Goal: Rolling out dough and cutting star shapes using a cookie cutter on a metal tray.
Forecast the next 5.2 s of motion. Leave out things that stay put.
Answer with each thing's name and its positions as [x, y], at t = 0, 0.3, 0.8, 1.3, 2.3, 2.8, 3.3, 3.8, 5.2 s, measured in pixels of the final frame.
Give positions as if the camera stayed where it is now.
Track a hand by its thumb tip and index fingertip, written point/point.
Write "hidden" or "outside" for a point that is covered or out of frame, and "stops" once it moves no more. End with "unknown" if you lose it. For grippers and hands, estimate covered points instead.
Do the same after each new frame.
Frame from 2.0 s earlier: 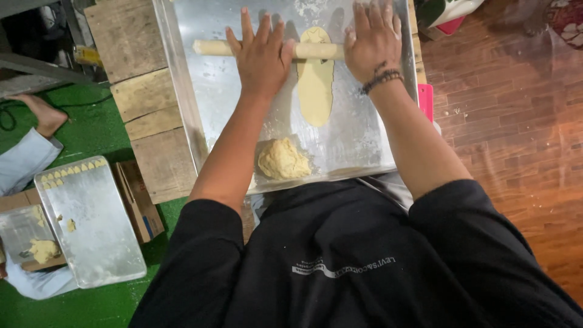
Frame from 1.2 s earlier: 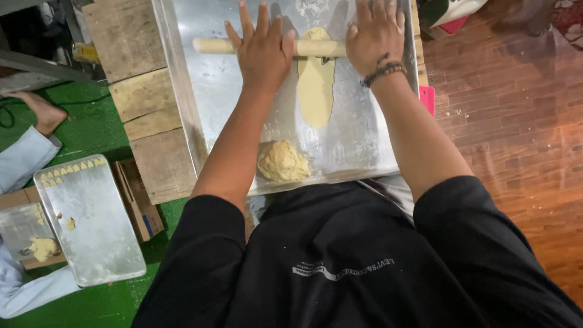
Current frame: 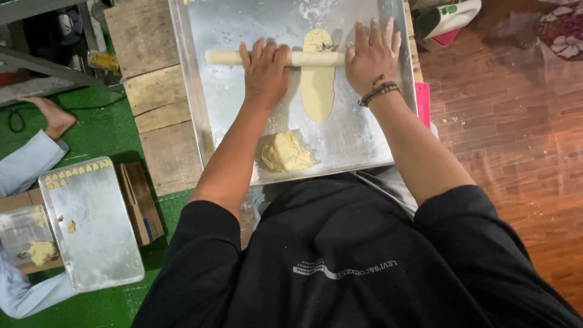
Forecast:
wooden rolling pin: [296, 59] [283, 82] [273, 86] stops
metal star cookie cutter: [325, 50] [325, 50] [324, 52] [316, 52] stops
left hand: [285, 65]/[287, 53] [273, 76]/[280, 70] [262, 80]/[268, 74] stops
right hand: [351, 43]/[358, 21] [347, 60]/[346, 28] [339, 57]/[323, 24] [318, 62]/[327, 21] [313, 68]/[332, 28] [320, 68]/[331, 24] [319, 63]/[329, 25] [318, 65]/[319, 41] [338, 60]/[344, 30]

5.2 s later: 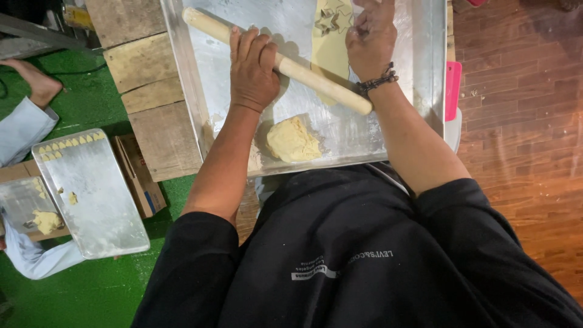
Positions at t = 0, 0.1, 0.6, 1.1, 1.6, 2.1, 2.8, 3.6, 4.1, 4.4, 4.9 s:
wooden rolling pin: [278, 62] [278, 62] [278, 62] [279, 61] [279, 62] [278, 62] [280, 61] [301, 28] [302, 20] [302, 29] [302, 28]
left hand: [267, 57]/[275, 48] [267, 57]/[275, 48] [269, 57]/[275, 49] [267, 57]/[275, 48] [268, 57]/[276, 50] [268, 56]/[275, 49] [267, 59]/[274, 48] [284, 40]/[290, 15] [301, 4]/outside [303, 23]/outside [303, 21]/outside
right hand: [357, 31]/outside [355, 36]/[352, 4] [337, 32]/outside [336, 33]/[340, 6] [336, 35]/[344, 3] [336, 34]/[342, 5] [351, 29]/outside [367, 2]/[379, 22] outside [370, 0]/outside [374, 0]/outside

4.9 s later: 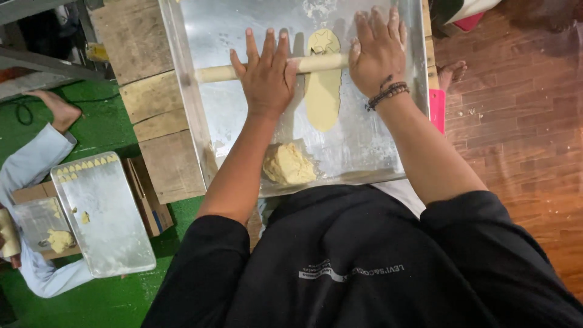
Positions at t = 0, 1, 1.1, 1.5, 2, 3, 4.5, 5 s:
wooden rolling pin: [292, 67] [290, 62] [291, 67] [293, 57] [295, 55] [278, 98] stops
metal star cookie cutter: [319, 56] [319, 56] [319, 56] [319, 56] [319, 56] [317, 59] [333, 77] [333, 73]
left hand: [294, 60]/[285, 34] [294, 50]/[281, 25] [294, 60]/[282, 35] [290, 43]/[279, 20] [293, 36]/[278, 19] [267, 95]/[269, 87] stops
right hand: [355, 42]/[359, 13] [357, 36]/[358, 10] [355, 43]/[359, 12] [355, 27]/outside [357, 17]/outside [322, 66]/[309, 35] [334, 91]/[343, 50] [332, 86]/[349, 49]

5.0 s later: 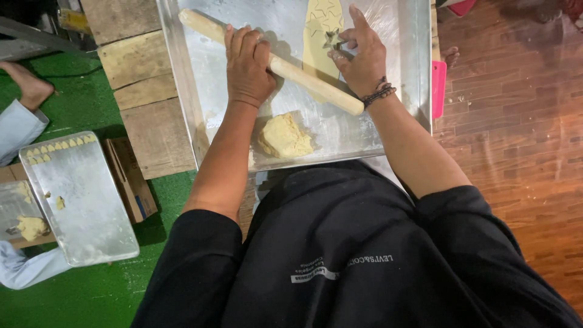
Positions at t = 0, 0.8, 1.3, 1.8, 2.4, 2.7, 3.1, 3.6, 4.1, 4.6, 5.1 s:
wooden rolling pin: [271, 63] [272, 63] [272, 63] [272, 63] [272, 63] [273, 63] [273, 63] [273, 63] [276, 65] [289, 51] [298, 45]
left hand: [263, 61]/[266, 49] [261, 60]/[267, 47] [262, 58]/[267, 48] [261, 58]/[268, 49] [262, 57]/[268, 49] [263, 58]/[267, 48] [262, 59]/[267, 50] [263, 59]/[268, 51] [263, 62]/[267, 53] [272, 60]/[273, 50] [307, 61]/[295, 27]
right hand: [332, 53]/[353, 9] [337, 59]/[364, 10] [335, 56]/[365, 8] [334, 56]/[364, 9] [333, 55]/[366, 11] [334, 55]/[363, 10] [333, 54]/[364, 8] [336, 56]/[366, 8] [332, 57]/[365, 6] [353, 41]/[363, 63] [367, 30]/[375, 1]

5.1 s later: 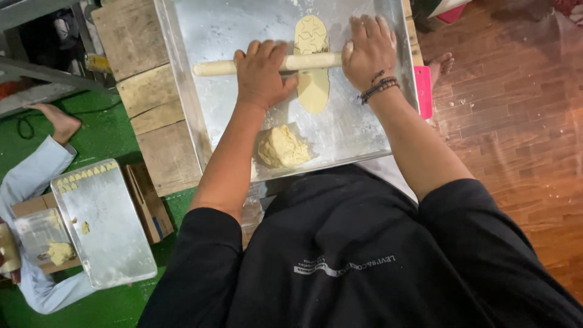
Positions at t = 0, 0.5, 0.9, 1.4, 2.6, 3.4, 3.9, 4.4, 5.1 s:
wooden rolling pin: [288, 63] [284, 61] [287, 59] [288, 55] [290, 62] [250, 89] stops
metal star cookie cutter: [318, 54] [318, 54] [318, 54] [318, 54] [318, 54] [318, 59] [305, 59] [300, 62] [299, 62]
left hand: [298, 76]/[284, 47] [293, 56]/[284, 33] [291, 45]/[285, 30] [289, 37]/[280, 21] [294, 50]/[281, 34] [252, 83]/[255, 79] [247, 83]/[248, 80] stops
right hand: [350, 44]/[354, 18] [350, 35]/[353, 19] [350, 29]/[356, 6] [351, 25]/[354, 11] [349, 28]/[355, 9] [325, 71]/[326, 41] [313, 66]/[316, 60] [305, 74]/[315, 40] [309, 78]/[331, 37]

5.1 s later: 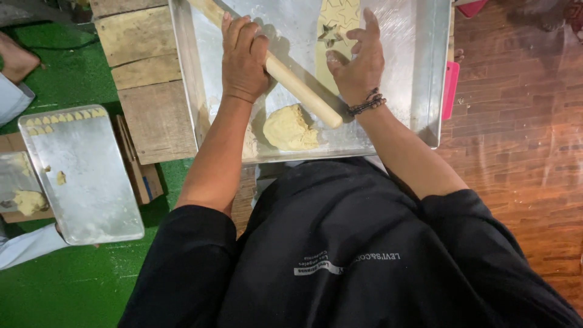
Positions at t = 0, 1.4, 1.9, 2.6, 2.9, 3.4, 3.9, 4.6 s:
wooden rolling pin: [263, 57] [264, 59] [264, 59] [265, 58] [264, 58] [260, 56] [295, 30] [293, 16]
left hand: [259, 47]/[264, 44] [259, 46]/[265, 44] [259, 47]/[264, 44] [260, 47]/[265, 45] [262, 47]/[265, 44] [262, 49]/[265, 46] [279, 38]/[292, 28] [281, 28]/[294, 13]
right hand: [331, 56]/[369, 13] [339, 46]/[365, 7] [340, 52]/[360, 6] [340, 48]/[342, 26] [340, 46]/[368, 9] [353, 55]/outside [363, 45]/[364, 54] outside/[384, 21]

